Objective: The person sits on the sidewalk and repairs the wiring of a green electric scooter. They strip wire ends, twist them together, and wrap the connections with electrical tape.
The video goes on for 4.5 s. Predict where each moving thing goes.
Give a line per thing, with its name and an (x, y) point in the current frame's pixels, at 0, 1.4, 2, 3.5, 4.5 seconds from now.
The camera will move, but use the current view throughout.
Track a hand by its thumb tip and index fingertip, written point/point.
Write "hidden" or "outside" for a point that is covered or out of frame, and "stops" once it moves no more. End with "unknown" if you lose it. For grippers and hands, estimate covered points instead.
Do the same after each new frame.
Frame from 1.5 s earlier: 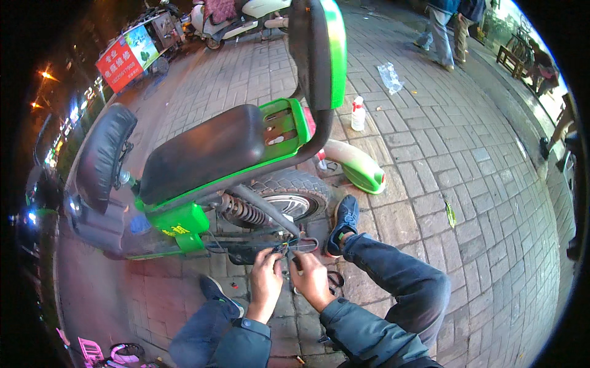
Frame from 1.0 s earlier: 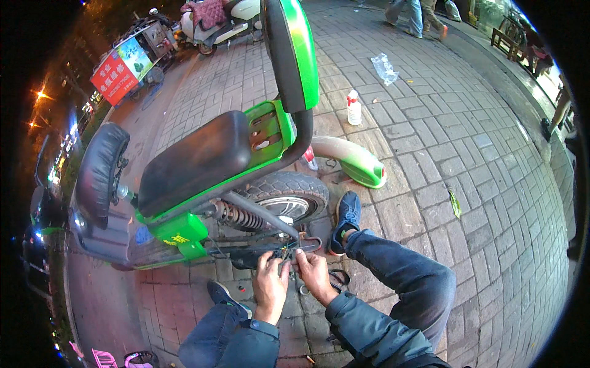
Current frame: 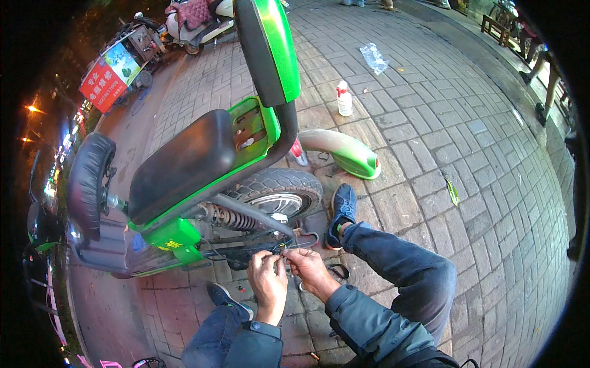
left hand: (279, 261)/(277, 257) (280, 264)/(277, 260) (278, 261)/(275, 260) (274, 262)/(271, 262) (255, 306)/(249, 293)
right hand: (285, 251)/(284, 256) (284, 254)/(280, 255) (283, 253)/(283, 258) (287, 251)/(280, 261) (335, 282)/(344, 270)

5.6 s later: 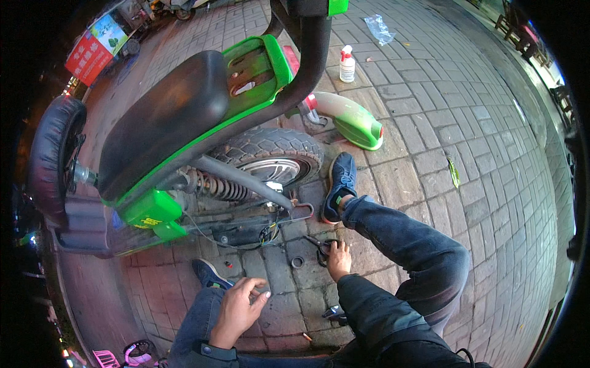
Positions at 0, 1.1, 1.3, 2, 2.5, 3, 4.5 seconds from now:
black-handled scissors: (323, 247) (319, 262) (340, 287) (429, 362) (434, 356) outside outside
roll of black electrical tape: (297, 262) (300, 262) (303, 306) outside outside outside outside
left hand: (269, 294)/(263, 282) (277, 295)/(263, 276) (310, 313)/(294, 290) outside outside outside/(331, 351) outside
right hand: (330, 254)/(334, 246) (304, 264)/(309, 266) (308, 297)/(313, 301) outside/(358, 365) outside/(356, 359) outside/(344, 365) outside

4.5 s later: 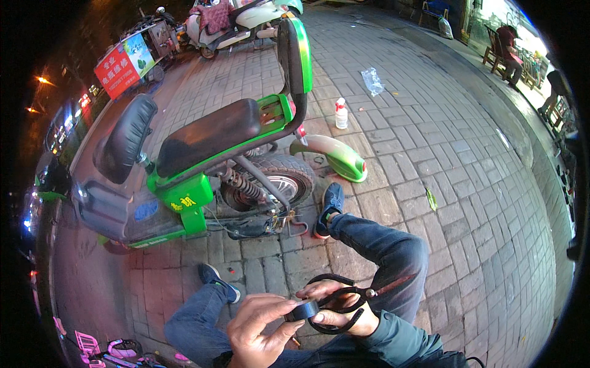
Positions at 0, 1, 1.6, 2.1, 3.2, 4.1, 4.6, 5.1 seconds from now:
black-handled scissors: (358, 296) (360, 320) (347, 316) (343, 319) (335, 314) (383, 283) (366, 271) (347, 305)
roll of black electrical tape: (305, 310) (322, 288) (314, 286) (309, 291) (305, 292) (332, 298) (312, 286) (268, 268)
left hand: (305, 320)/(286, 302) (310, 305)/(307, 296) (298, 300)/(296, 293) (293, 303)/(291, 296) (289, 304)/(286, 291) (296, 319)/(310, 310) (285, 298)/(291, 290) (253, 280)/(255, 273)
right hand: (313, 320)/(310, 296) (317, 309)/(327, 292) (309, 308)/(316, 294) (305, 311)/(313, 296) (304, 312)/(308, 294) (340, 306)/(334, 287) (329, 283)/(324, 282) (321, 312)/(329, 300)

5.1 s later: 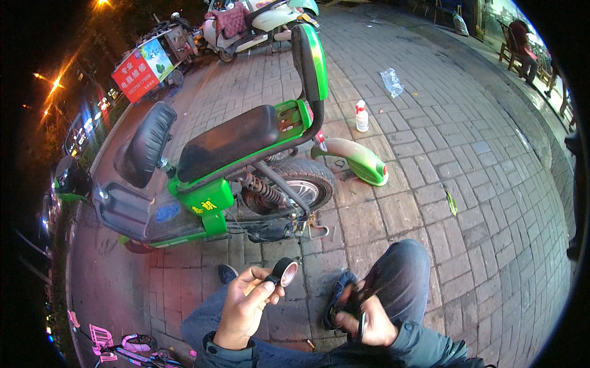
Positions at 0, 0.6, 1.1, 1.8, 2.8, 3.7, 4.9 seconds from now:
black-handled scissors: (360, 311) (325, 327) (393, 283) (430, 286) (397, 302) (378, 307) (393, 292)
roll of black electrical tape: (285, 272) (299, 281) (323, 292) (392, 298) (371, 295) (326, 263) (334, 289)
strip of black tape: hidden hidden (321, 296) hidden (388, 257) stops
left hand: (269, 284)/(272, 277) (286, 295)/(290, 288) (311, 307)/(312, 304) (367, 263)/(372, 254) (346, 286)/(343, 283) (311, 275)/(313, 275) (321, 298)/(320, 298)
right hand: (334, 317)/(343, 305) (321, 329)/(322, 353) (356, 312)/(369, 305) (392, 304)/(405, 296) (372, 307)/(381, 294) (387, 314)/(367, 330) (382, 305)/(377, 321)

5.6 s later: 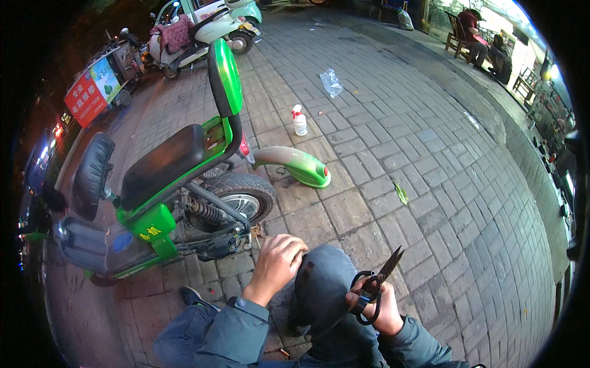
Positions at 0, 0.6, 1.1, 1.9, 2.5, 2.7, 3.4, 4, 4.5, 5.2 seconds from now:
black-handled scissors: (377, 281) (360, 297) (335, 320) (358, 307) (352, 290) (315, 327) (300, 332) (331, 304) (372, 277) hidden
roll of black electrical tape: (365, 296) (342, 298) (320, 306) (321, 323) (295, 316) (260, 285) (270, 293) (275, 302) (355, 304) hidden
strip of black tape: hidden hidden hidden hidden hidden hidden hidden (266, 311) (337, 318) (257, 288)
left hand: (300, 254)/(304, 249) (337, 307)/(323, 297) (308, 310)/(306, 305) (281, 333)/(294, 322) (267, 317)/(269, 315) (244, 298)/(249, 293) (257, 306)/(258, 305) (264, 315)/(264, 315) (324, 317)/(321, 316) (256, 290)/(263, 283)
right hand: (345, 297)/(353, 292) (345, 304)/(350, 291) (332, 322)/(329, 305) (325, 330)/(325, 318) (328, 309)/(320, 306) (314, 341)/(312, 348) (301, 335)/(311, 358) (307, 324)/(317, 331) (352, 296)/(352, 289) (402, 236)/(405, 234)

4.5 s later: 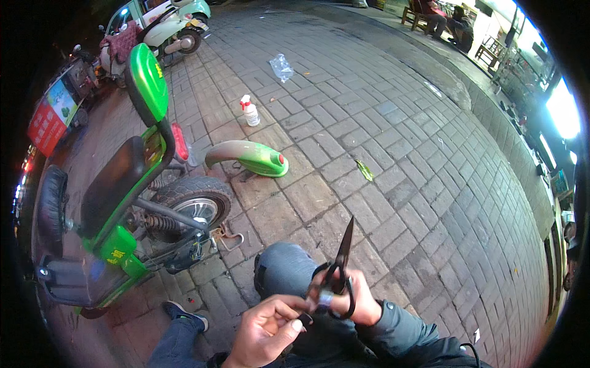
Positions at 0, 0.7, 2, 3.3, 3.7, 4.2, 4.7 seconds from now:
strip of black tape: (305, 320) (220, 297) (207, 255) stops
left hand: (291, 321)/(288, 320) (219, 300)/(227, 290) (203, 260)/(201, 254) (201, 255)/(200, 248) (203, 258)/(201, 256) (204, 260)/(200, 257) (204, 263)/(199, 261)
right hand: (320, 293)/(320, 284) (369, 216)/(372, 214) (215, 250)/(211, 253) (215, 258)/(217, 257) (213, 259)/(215, 259) stops

